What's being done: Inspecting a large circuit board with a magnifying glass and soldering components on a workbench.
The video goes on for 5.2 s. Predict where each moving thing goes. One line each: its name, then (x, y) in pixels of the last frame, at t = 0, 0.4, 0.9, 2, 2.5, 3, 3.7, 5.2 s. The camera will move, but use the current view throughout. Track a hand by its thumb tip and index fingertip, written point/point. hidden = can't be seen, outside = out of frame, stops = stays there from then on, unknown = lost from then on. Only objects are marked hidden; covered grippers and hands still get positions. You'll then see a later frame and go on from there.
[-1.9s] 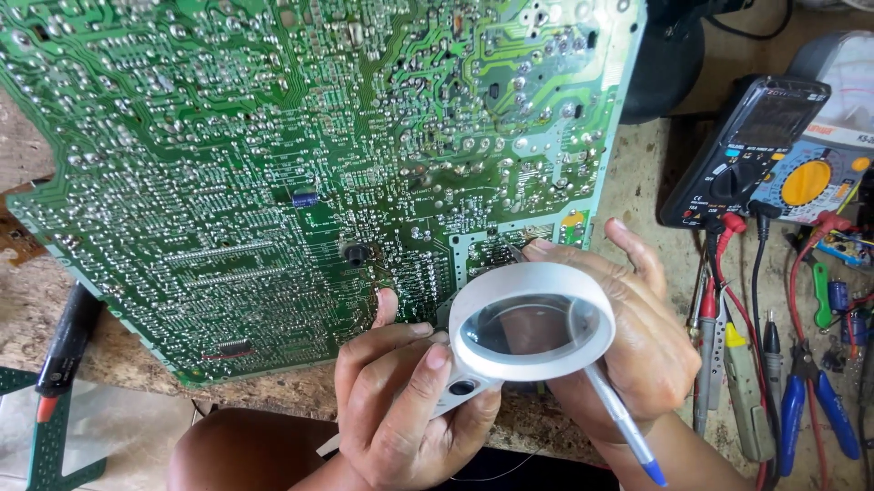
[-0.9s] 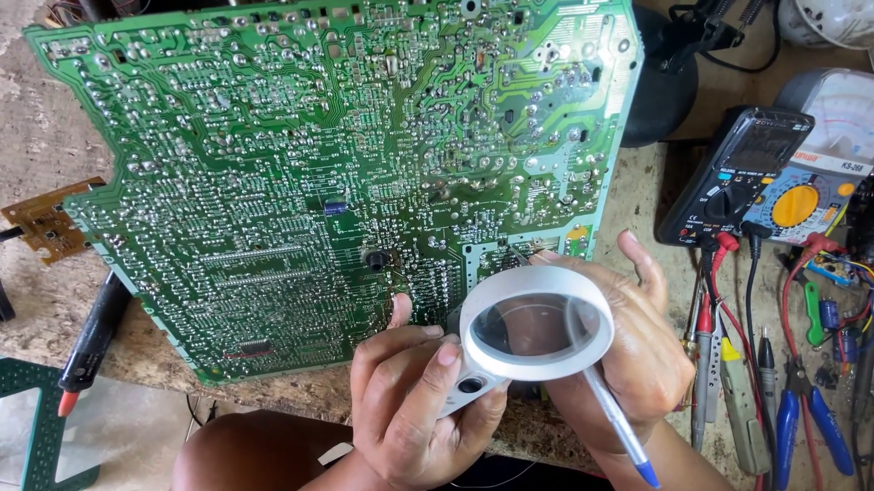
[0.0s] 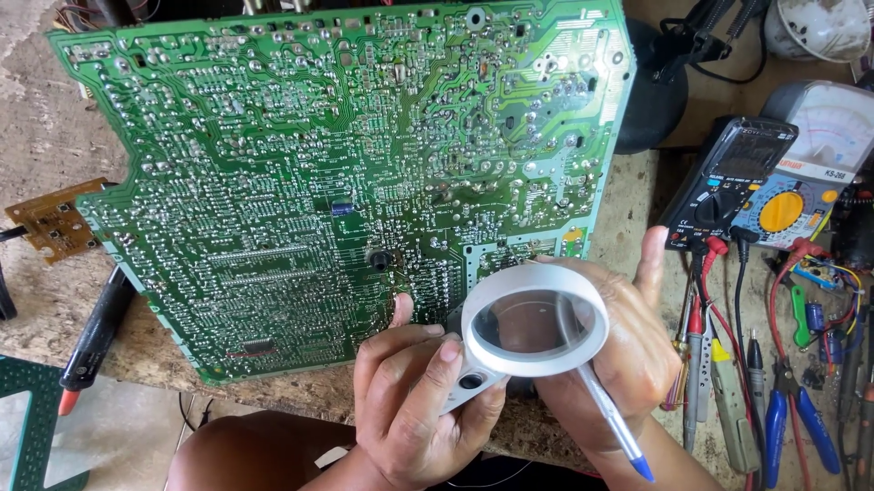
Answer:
white magnifying glass: (512, 336) (514, 337) (516, 337) (516, 338) (516, 338) (516, 338) (492, 359) (627, 450)
white pen with blue cap: (595, 389) (607, 386) (606, 390) (631, 379) (628, 379) (629, 379) (619, 345) (753, 326)
left hand: (496, 385)/(452, 348) (496, 388)/(455, 348) (500, 389)/(456, 351) (499, 388)/(456, 351) (500, 387)/(457, 350) (501, 388)/(458, 351) (500, 407)/(439, 380) outside
right hand: (543, 308)/(544, 301) (527, 300)/(544, 292) (529, 310)/(542, 290) (562, 303)/(552, 285) (554, 297)/(544, 280) (554, 295)/(546, 281) (575, 284)/(591, 283) outside

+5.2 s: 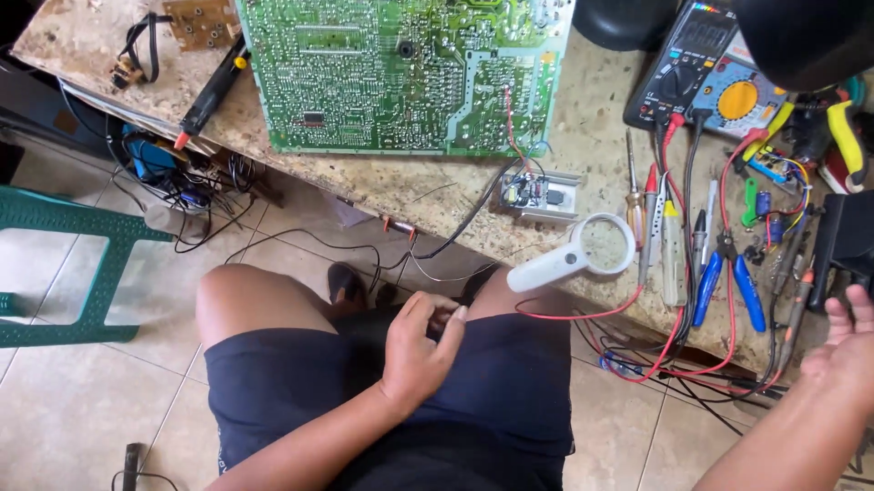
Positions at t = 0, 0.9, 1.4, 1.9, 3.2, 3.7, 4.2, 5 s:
grey and black soldering iron: hidden (820, 317) (706, 127) (671, 87) (654, 128) (621, 136) (610, 127) (609, 121)
long thin solder wire: (421, 270) (484, 205) (437, 21) (452, 50) (462, 59) (469, 58) stops
left hand: (460, 311)/(457, 314) (470, 227)/(484, 199) (414, 32)/outside (435, 58)/(443, 25) (454, 50)/(440, 47) (464, 51)/(456, 55) stops
right hand: outside (814, 349)/(863, 335) (735, 135)/(717, 125) (704, 95)/(683, 86) (652, 134)/(668, 114) (620, 141)/(634, 123) (605, 132)/(615, 114) (608, 122)/(615, 107)

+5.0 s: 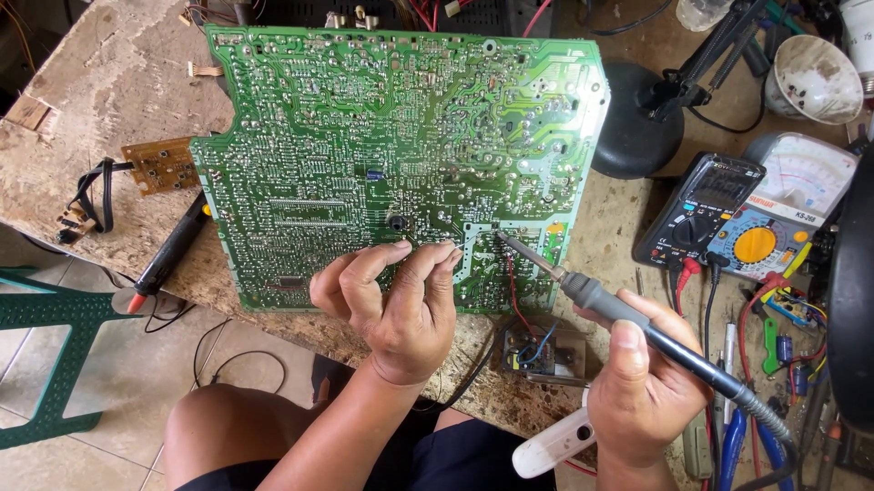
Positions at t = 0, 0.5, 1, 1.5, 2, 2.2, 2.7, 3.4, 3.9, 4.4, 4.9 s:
grey and black soldering iron: (624, 318) (622, 317) (631, 318) (717, 322) (717, 333) (726, 335) (716, 335) (717, 343) (713, 340) (696, 338) (657, 337)
long thin solder wire: (466, 243) (465, 243) (463, 243) (434, 413) outside stops
short thin wire piece: (427, 342) (427, 342) (427, 342) (427, 342) (427, 342) (427, 342) (427, 342) (440, 333) (442, 326) (468, 282) (490, 233)
left hand: (458, 257)/(449, 246) (460, 255)/(451, 244) (454, 256)/(448, 246) (493, 483)/(487, 473) outside outside (414, 353)/(426, 336) (420, 358)/(447, 338) (400, 377)/(443, 329) (463, 315)/(464, 293) (469, 237)/(486, 214)
right hand: (625, 326)/(630, 297) (623, 324)/(629, 297) (634, 332)/(639, 304) (738, 346)/(730, 309) (735, 354)/(721, 315) (748, 360)/(735, 320) (732, 355)/(724, 316) (733, 360)/(729, 326) (731, 357)/(724, 323) (707, 356)/(704, 319) (665, 352)/(671, 322)

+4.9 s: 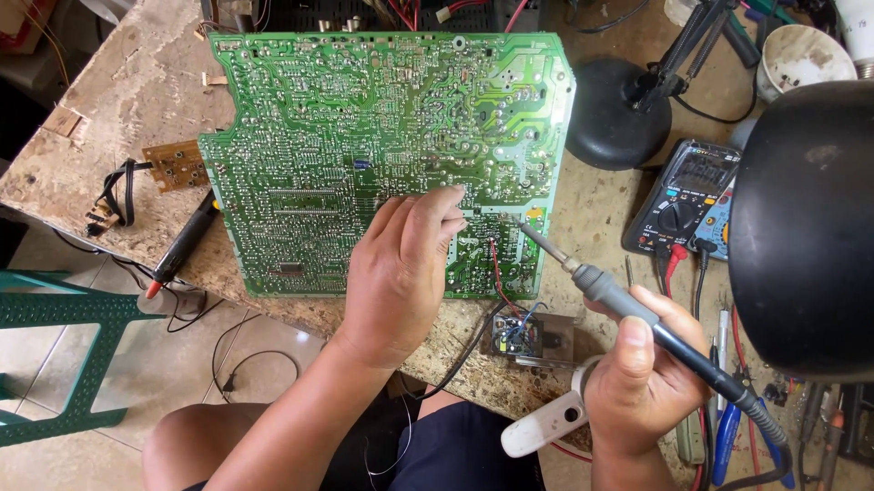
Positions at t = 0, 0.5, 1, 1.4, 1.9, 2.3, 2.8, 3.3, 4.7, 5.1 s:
grey and black soldering iron: (630, 310) (612, 309) (625, 310) (588, 334) (582, 345) (607, 338) (649, 317) (609, 322) (594, 318) (592, 318)
short thin wire piece: (471, 215) (475, 212) (454, 227) hidden hidden hidden (474, 213) stops
left hand: (447, 217)/(457, 191) (454, 216)/(462, 182) (446, 235)/(438, 217) (504, 350)/(496, 340) (506, 351)/(502, 337) (495, 328)/(505, 315) (468, 219)/(465, 211) (471, 210)/(463, 211) (466, 215)/(466, 215) (465, 214)/(465, 215)
right hand: (635, 322)/(644, 296) (607, 318)/(618, 290) (630, 325)/(639, 296) (565, 368)/(568, 352) (528, 370)/(563, 361) (554, 365)/(591, 359) (657, 341)/(671, 297) (603, 330)/(618, 306) (582, 326)/(595, 297) (581, 325)/(594, 296)

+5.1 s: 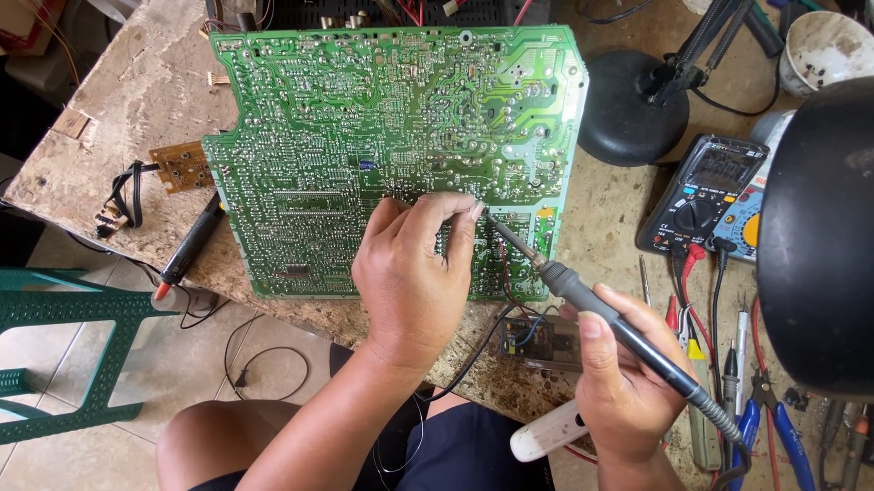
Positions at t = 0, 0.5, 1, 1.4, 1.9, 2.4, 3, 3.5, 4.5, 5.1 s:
grey and black soldering iron: (601, 314) (602, 313) (633, 310) (668, 308) (673, 309) (708, 306) (697, 270) (714, 316) (689, 318) (684, 313)
long thin solder wire: (419, 442) (419, 442) (419, 442) (419, 442) (419, 442) (419, 442) (416, 437) (421, 454) (469, 258) (472, 236)
left hand: (469, 207)/(468, 208) (468, 206)/(469, 208) (471, 203)/(470, 208) (473, 203)/(473, 207) (477, 200)/(474, 201) (438, 256)/(421, 232) outside (391, 489)/outside (453, 270)/(464, 249) (454, 251)/(462, 234)
right hand: (589, 321)/(602, 292) (591, 321)/(606, 293) (631, 322)/(646, 296) (672, 321)/(687, 296) (676, 325)/(691, 297) (722, 324)/(732, 297) (725, 328)/(707, 303) (724, 328)/(726, 297) (692, 327)/(702, 298) (682, 330)/(703, 298)

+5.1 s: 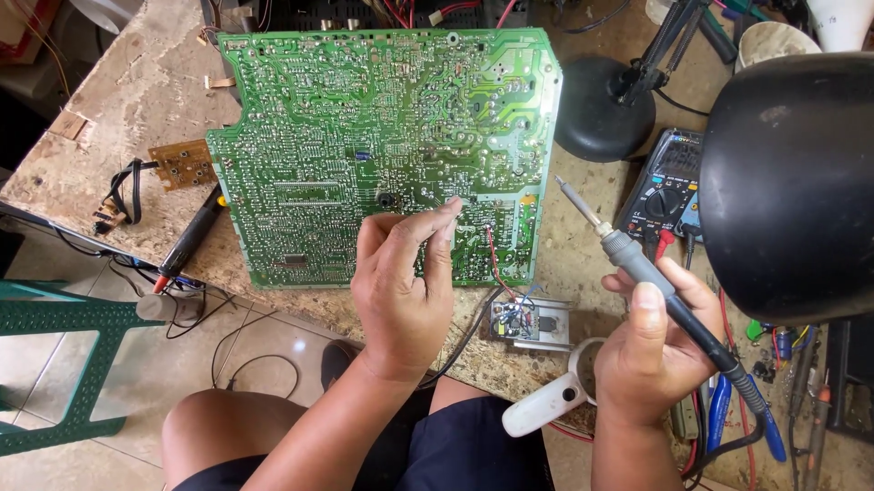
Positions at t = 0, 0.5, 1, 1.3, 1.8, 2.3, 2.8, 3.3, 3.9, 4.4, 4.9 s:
grey and black soldering iron: (650, 278) (645, 284) (623, 289) (625, 286) (614, 286) (604, 283) (603, 284) (613, 287) (638, 287) (637, 287) (626, 289)
long thin solder wire: (460, 205) (458, 212) (465, 214) (477, 220) (487, 212) (482, 212) (481, 214) (487, 444) (483, 431) stops
left hand: (444, 224)/(451, 206) (450, 221)/(448, 212) (459, 224)/(455, 211) (466, 226)/(461, 222) (465, 226)/(465, 222) (466, 223)/(465, 220) (465, 222)/(465, 219) (518, 430)/(511, 408) (480, 184)/(474, 178) (484, 193)/(504, 191) (476, 190)/(486, 191)
right hand: (649, 292)/(666, 265) (642, 294)/(655, 272) (617, 294)/(629, 275) (622, 290)/(632, 273) (609, 289)/(622, 271) (599, 289)/(612, 268) (599, 287)/(610, 268) (609, 295)/(624, 275) (633, 295)/(646, 275) (634, 295)/(647, 279) (623, 298)/(639, 278)

